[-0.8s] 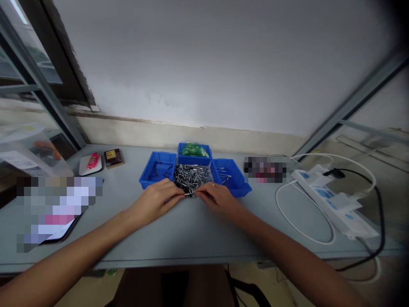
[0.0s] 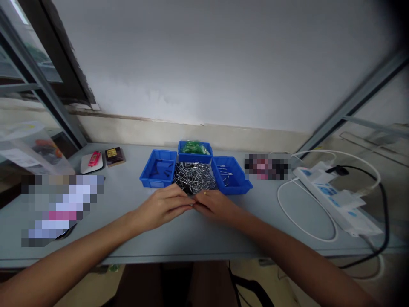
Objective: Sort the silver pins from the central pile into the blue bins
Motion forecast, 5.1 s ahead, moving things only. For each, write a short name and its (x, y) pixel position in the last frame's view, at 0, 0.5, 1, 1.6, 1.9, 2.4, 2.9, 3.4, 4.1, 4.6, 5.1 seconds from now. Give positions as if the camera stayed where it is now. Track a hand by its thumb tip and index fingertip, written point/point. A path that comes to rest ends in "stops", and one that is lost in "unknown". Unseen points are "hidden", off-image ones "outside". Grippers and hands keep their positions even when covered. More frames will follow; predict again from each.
silver pin: (194, 202) (191, 199) (190, 197) (191, 193) (190, 194) (190, 194) (190, 194) (190, 193) (190, 196) (192, 199) (190, 195)
left hand: (188, 208)/(196, 204) (188, 203)/(190, 201) (187, 202)/(190, 200) (181, 196)/(185, 195) (181, 197)/(184, 196) (181, 196)/(184, 196) (182, 196)/(184, 195) (182, 196)/(185, 193) (185, 199)/(188, 197) (186, 203)/(193, 202) (187, 202)/(188, 200)
right hand: (191, 206)/(193, 207) (194, 200)/(191, 198) (194, 199)/(192, 198) (198, 194)/(196, 193) (197, 196)/(195, 195) (197, 196)/(195, 195) (197, 197)/(195, 196) (197, 196)/(195, 195) (195, 198)/(192, 198) (193, 202)/(190, 203) (195, 199)/(190, 196)

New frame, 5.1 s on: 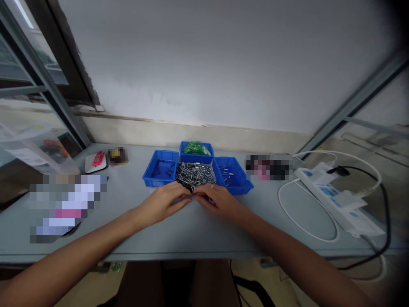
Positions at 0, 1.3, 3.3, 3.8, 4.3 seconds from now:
silver pin: (192, 194) (192, 194) (188, 195) (189, 193) (186, 187)
left hand: (189, 201)/(190, 200) (186, 195)/(188, 192) (183, 197)/(187, 196) (182, 195)/(185, 193) (181, 191)/(184, 188)

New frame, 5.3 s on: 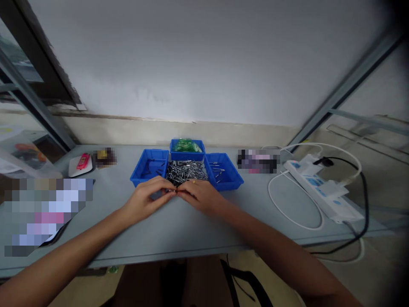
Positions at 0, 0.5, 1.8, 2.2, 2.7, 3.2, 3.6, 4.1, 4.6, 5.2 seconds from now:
right hand: (177, 195)/(176, 193) (181, 190)/(177, 184) (181, 190)/(178, 189) (181, 190)/(178, 189) (181, 191)/(178, 190) (181, 190)/(179, 189) (183, 186)/(181, 185) (183, 186)/(181, 186) (181, 188)/(178, 182) (179, 193)/(177, 193)

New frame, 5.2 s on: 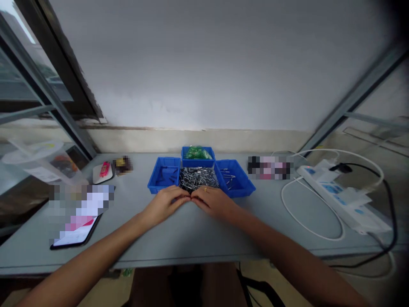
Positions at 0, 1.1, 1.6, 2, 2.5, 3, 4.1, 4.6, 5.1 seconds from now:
right hand: (192, 200)/(190, 200) (195, 193)/(194, 195) (194, 193)/(193, 194) (194, 192)/(193, 193) (197, 190)/(194, 190) (196, 192)/(194, 192) stops

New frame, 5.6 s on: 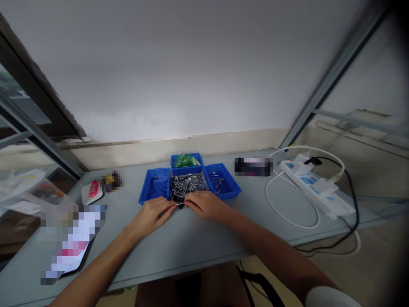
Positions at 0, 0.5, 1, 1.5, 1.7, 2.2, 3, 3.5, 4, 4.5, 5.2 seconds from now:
silver pin: (180, 203) (180, 202) (180, 202) (180, 201) (181, 202) (180, 202) (181, 204) (179, 203) (207, 169) hidden hidden
left hand: (173, 209)/(177, 206) (173, 206)/(176, 204) (173, 206)/(175, 202) (173, 206)/(175, 202) (175, 208)/(176, 205) (173, 207)/(175, 204) (176, 209)/(177, 210) (172, 208)/(177, 204) (175, 211)/(180, 205) (179, 217)/(182, 211) (177, 210)/(174, 212)
right hand: (186, 203)/(185, 205) (186, 203)/(184, 203) (187, 203)/(185, 203) (186, 202)/(185, 201) (187, 201)/(185, 200) (186, 203)/(185, 202) (187, 201)/(185, 202) (185, 207)/(183, 207) (213, 171)/(211, 172) (222, 168)/(220, 165) (219, 173)/(217, 171)

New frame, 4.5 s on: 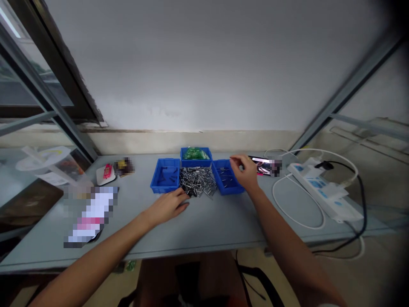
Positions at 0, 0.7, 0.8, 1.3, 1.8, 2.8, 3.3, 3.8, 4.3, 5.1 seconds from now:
silver pin: hidden hidden hidden (185, 206) (189, 215) (186, 220) (190, 225) (195, 207) (199, 208) (207, 201)
left hand: (187, 205)/(190, 201) (185, 199)/(182, 201) (184, 198)/(181, 200) (185, 208)/(185, 209) (186, 222)/(186, 222) (183, 223)/(184, 223) (188, 230)/(189, 222) (197, 216)/(195, 214) (202, 214)/(203, 213) (202, 208)/(202, 204)
right hand: (233, 162)/(231, 160) (230, 167)/(228, 164) (228, 167)/(226, 166) (206, 189)/(203, 186) (198, 212)/(193, 208) (194, 222)/(195, 223) (192, 226)/(193, 228) (201, 215)/(197, 207) (202, 210)/(200, 208) (210, 207)/(207, 205)

